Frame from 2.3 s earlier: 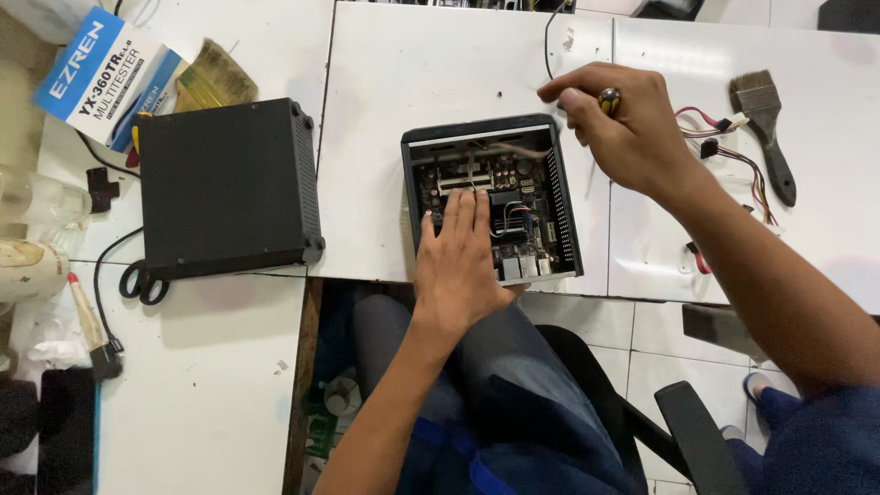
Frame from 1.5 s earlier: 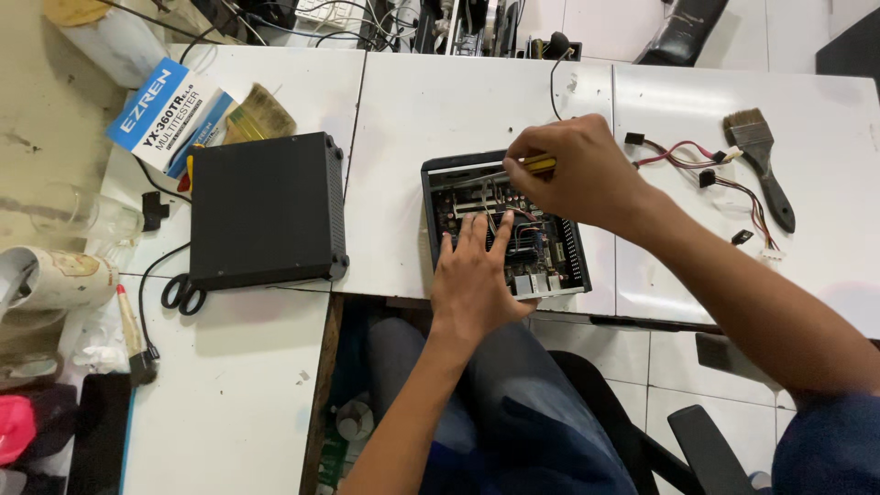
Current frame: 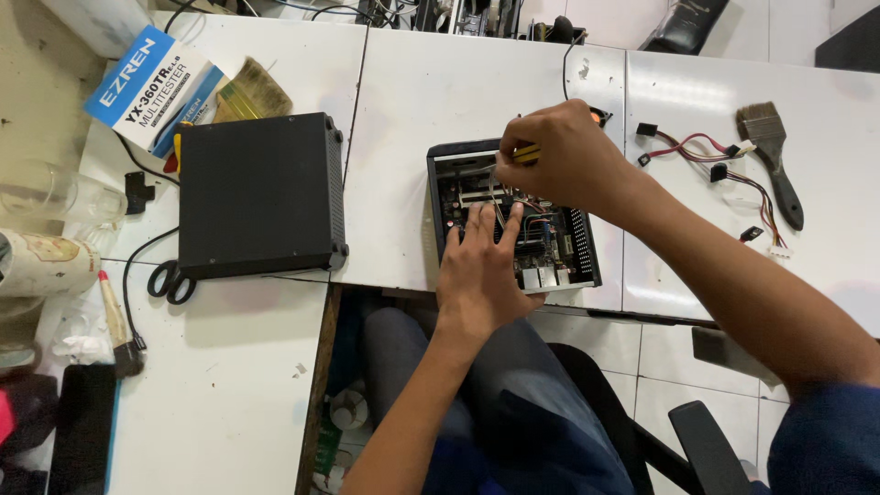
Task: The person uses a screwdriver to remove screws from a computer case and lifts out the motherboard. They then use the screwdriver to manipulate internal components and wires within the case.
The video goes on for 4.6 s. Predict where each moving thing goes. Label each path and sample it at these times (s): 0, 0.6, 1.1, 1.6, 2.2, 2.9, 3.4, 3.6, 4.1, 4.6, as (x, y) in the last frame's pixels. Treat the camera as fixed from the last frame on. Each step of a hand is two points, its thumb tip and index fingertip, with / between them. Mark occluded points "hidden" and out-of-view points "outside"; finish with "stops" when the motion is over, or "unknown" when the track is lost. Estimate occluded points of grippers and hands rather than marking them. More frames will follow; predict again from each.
yellow and black screwdriver: (500, 164) (464, 154) (433, 146) (438, 133) (452, 138) (443, 126) (456, 139) (448, 127) (450, 128) (454, 114)
right hand: (499, 162)/(504, 159) (462, 133)/(447, 154) (454, 119)/(436, 142) (447, 123)/(434, 121) (438, 99)/(457, 92) (453, 111)/(452, 122) (453, 119)/(469, 107) (431, 104)/(472, 97) (436, 111)/(486, 110) (436, 109)/(483, 104)

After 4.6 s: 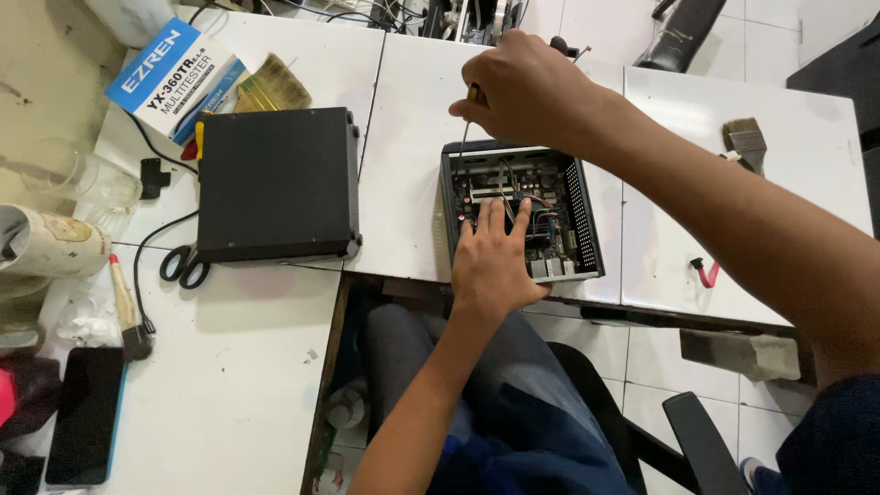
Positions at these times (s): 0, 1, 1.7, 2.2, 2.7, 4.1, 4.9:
right hand: (454, 110)/(497, 107) (464, 100)/(500, 92) (466, 117)/(468, 95) (488, 111)/(484, 98) (469, 114)/(470, 95) (476, 111)/(479, 110) (455, 102)/(479, 99)

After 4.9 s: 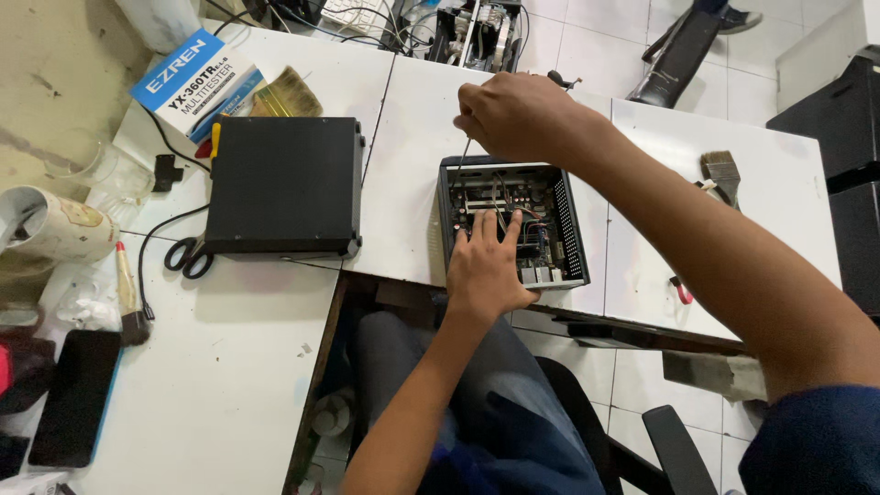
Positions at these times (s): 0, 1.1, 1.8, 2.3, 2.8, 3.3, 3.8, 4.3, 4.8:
right hand: (458, 119)/(480, 118) (474, 128)/(479, 112) (473, 132)/(469, 116) (458, 128)/(504, 130) (475, 132)/(487, 133) (492, 139)/(468, 116) (477, 129)/(473, 111) (469, 131)/(469, 126) (453, 137)/(460, 136)

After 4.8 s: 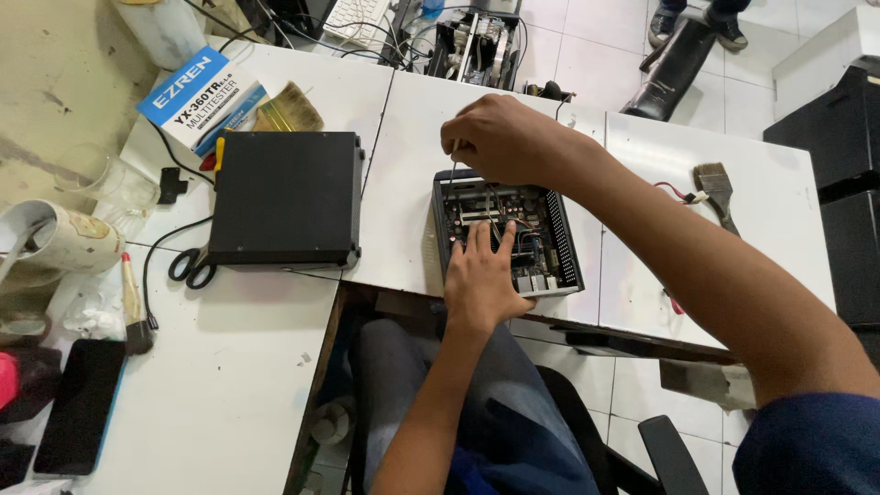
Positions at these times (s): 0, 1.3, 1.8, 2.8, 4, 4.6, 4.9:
yellow and black screwdriver: (455, 154) (464, 153) (459, 157) hidden hidden (474, 154) (497, 159)
right hand: (448, 153)/(454, 152) (448, 144)/(491, 147) (463, 147)/(467, 160) (472, 150)/(481, 149) (449, 157)/(462, 155) (469, 136)/(479, 138) (498, 144)/(502, 146)

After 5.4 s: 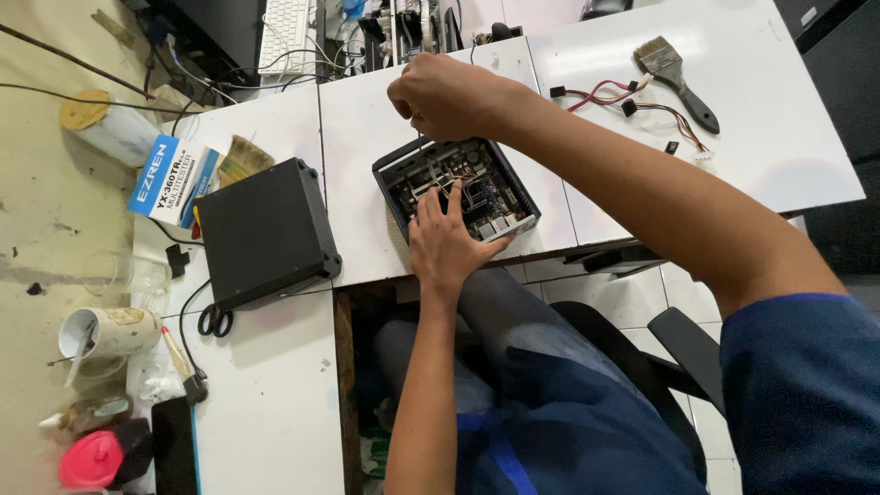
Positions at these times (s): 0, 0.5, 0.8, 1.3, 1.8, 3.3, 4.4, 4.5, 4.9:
yellow and black screwdriver: (418, 135) (400, 145) (401, 142) (396, 142) (400, 145) (408, 139) (418, 119) stops
left hand: (510, 234)/(456, 182) (511, 233)/(457, 178) (511, 231)/(455, 181) (509, 233)/(455, 180) (508, 234)/(455, 180) (453, 211)/(449, 181) (455, 218)/(455, 178) stops
right hand: (419, 110)/(414, 117) (396, 132)/(402, 137) (397, 125)/(404, 132) (389, 125)/(399, 135) (399, 129)/(401, 135) (406, 126)/(412, 131) (416, 115)/(418, 114) stops

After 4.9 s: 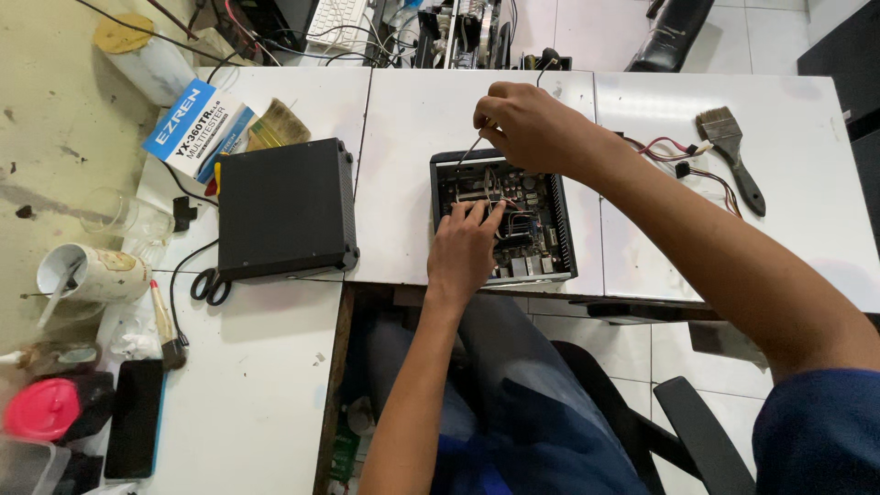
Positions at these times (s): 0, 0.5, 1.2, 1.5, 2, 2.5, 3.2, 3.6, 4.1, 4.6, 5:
yellow and black screwdriver: (481, 135) (483, 132) (479, 136) (480, 136) (477, 135) (458, 140) (508, 132) (613, 125) (634, 211) (650, 275) (650, 275)
small motherboard with black heatsink: (505, 227) (504, 226) (504, 227) (505, 227) (505, 226) (504, 226) (503, 224) (498, 221) (497, 210) (496, 206) (499, 203)
left hand: (482, 235)/(501, 200) (483, 234)/(500, 201) (482, 235)/(501, 201) (482, 235)/(501, 200) (483, 234)/(502, 200) (485, 230)/(503, 201) (483, 231)/(499, 197) (466, 230)/(497, 194) (484, 223)/(499, 174) (481, 220)/(490, 170) (484, 216)/(488, 157)
right hand: (483, 131)/(482, 128) (484, 125)/(484, 125) (481, 129)/(480, 129) (481, 129)/(481, 128) (478, 130)/(477, 127) (453, 131)/(446, 138) (511, 125)/(503, 129) (604, 115)/(614, 98) (620, 148)/(605, 146) (576, 193)/(574, 184) (560, 201)/(562, 222)

